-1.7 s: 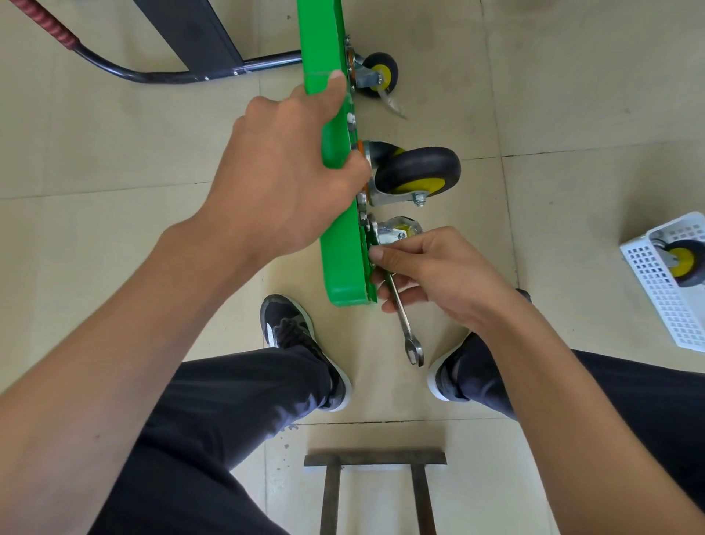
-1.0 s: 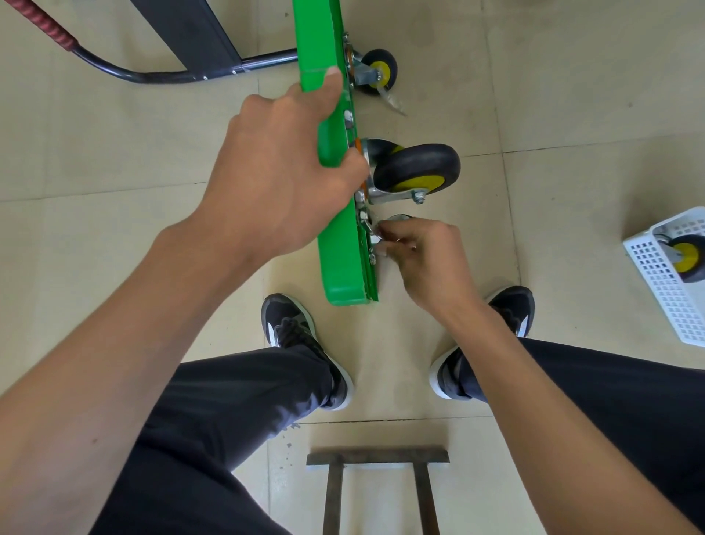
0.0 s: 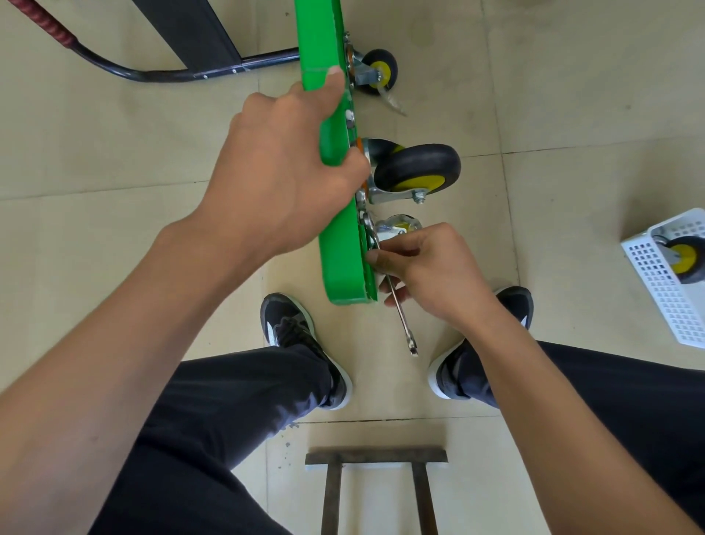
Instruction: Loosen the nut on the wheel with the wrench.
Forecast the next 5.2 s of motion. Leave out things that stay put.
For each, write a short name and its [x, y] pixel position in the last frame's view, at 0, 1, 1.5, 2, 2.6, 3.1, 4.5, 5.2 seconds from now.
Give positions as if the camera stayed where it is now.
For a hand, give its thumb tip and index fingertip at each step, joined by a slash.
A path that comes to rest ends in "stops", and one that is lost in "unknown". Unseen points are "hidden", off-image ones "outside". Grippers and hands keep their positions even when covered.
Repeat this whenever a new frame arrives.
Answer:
silver double open-end wrench: [389, 282] [382, 288] [389, 237] [391, 284] [383, 288] [382, 288] [391, 285] [385, 282]
right hand: [371, 256]/[371, 258] [366, 252]/[359, 257] [380, 246]/[375, 239] [377, 261]/[374, 256] [370, 256]/[362, 256] [368, 254]/[359, 255] [378, 257]/[373, 258] [366, 244]/[364, 254]

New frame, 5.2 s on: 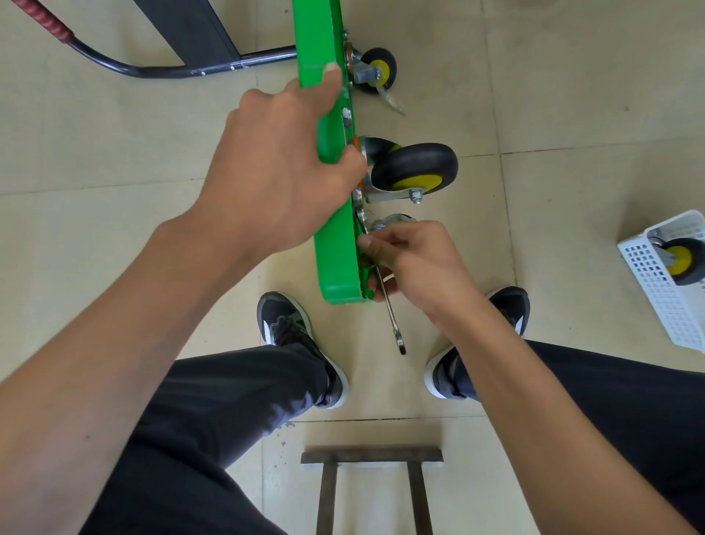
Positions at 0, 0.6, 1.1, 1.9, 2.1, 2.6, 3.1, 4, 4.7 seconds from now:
silver double open-end wrench: [381, 281] [404, 275] [383, 283] [390, 241] [401, 284] [383, 284] [389, 237] [393, 282] [416, 289]
right hand: [363, 243]/[361, 253] [392, 252]/[387, 251] [365, 244]/[360, 255] [387, 246]/[384, 242] [386, 256]/[383, 258] [363, 248]/[361, 257] [378, 241]/[375, 234] [371, 243]/[376, 255] [393, 252]/[400, 268]

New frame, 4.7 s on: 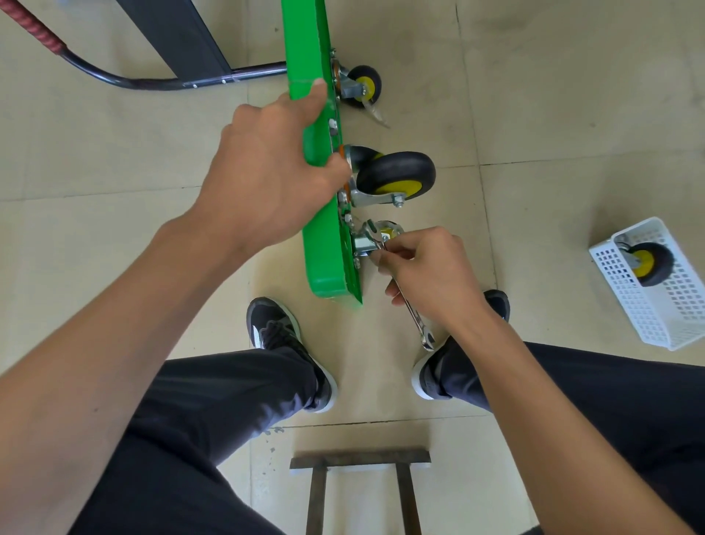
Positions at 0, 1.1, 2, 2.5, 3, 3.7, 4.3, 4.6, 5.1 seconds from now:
silver double open-end wrench: [400, 287] [446, 304] [488, 218] [442, 126] [402, 119] [365, 119] [380, 144] [410, 218] [434, 117]
left hand: [337, 149]/[318, 76] [366, 256]/[348, 172] [344, 190]/[347, 138] [350, 168]/[345, 111] [343, 173]/[349, 111] [353, 222]/[348, 109] [362, 233]/[352, 112] stops
right hand: [378, 252]/[385, 267] [421, 264]/[407, 291] [421, 242]/[408, 235] [405, 160]/[402, 169] [368, 145]/[376, 161] [341, 136]/[343, 147] [351, 172]/[356, 176] [376, 219]/[381, 215] [402, 132]/[403, 150]

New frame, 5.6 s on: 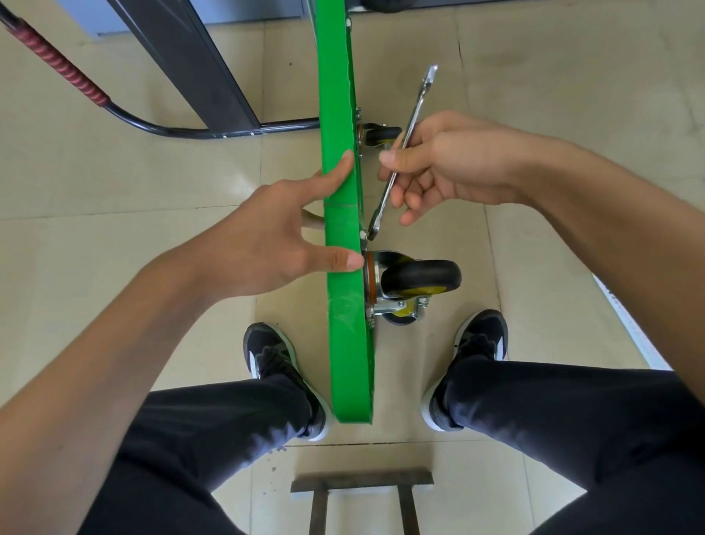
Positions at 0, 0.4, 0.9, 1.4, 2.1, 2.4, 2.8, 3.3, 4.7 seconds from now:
silver double open-end wrench: [401, 154] [394, 152] [378, 156] [373, 158] [371, 176] [377, 177] [393, 162] [435, 170] [378, 179]
right hand: [377, 162]/[380, 178] [371, 154]/[376, 172] [355, 157]/[353, 175] [356, 151]/[353, 175] [360, 175]/[349, 190] [363, 175]/[360, 196] [375, 188]/[372, 196] [411, 180]/[401, 192] [364, 171]/[365, 195]

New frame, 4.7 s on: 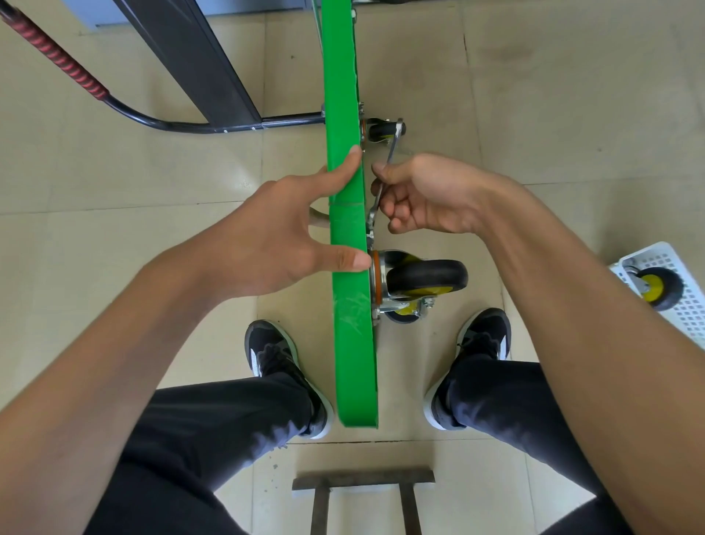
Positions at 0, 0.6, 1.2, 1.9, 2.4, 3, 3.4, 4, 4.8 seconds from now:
silver double open-end wrench: [384, 176] [389, 163] [421, 243] [408, 155] [381, 148] [426, 248] [463, 180] [385, 153] [425, 219]
right hand: [369, 168]/[371, 193] [373, 164]/[373, 188] [402, 237]/[390, 234] [393, 150]/[387, 178] [370, 165]/[366, 182] [404, 241]/[392, 234] [436, 186]/[417, 189] [370, 155]/[370, 186] [405, 226]/[393, 225]

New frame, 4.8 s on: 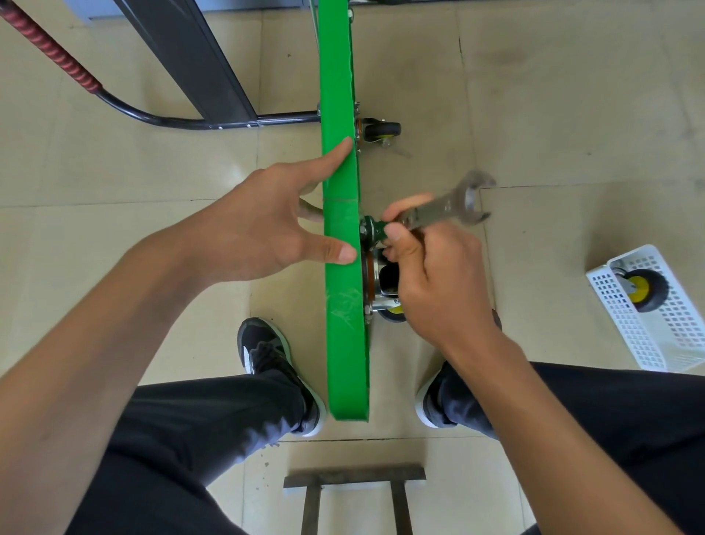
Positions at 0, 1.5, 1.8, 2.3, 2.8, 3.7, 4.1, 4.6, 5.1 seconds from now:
silver double open-end wrench: [419, 216] [390, 152] [418, 199] [454, 171] [387, 146] [423, 242] [457, 164] [388, 152] [399, 156]
right hand: [399, 223]/[387, 222] [373, 160]/[378, 187] [396, 205]/[385, 211] [432, 173]/[417, 185] [368, 149]/[367, 175] [397, 236]/[389, 232] [429, 172]/[418, 183] [369, 157]/[370, 181] [378, 174]/[378, 188]

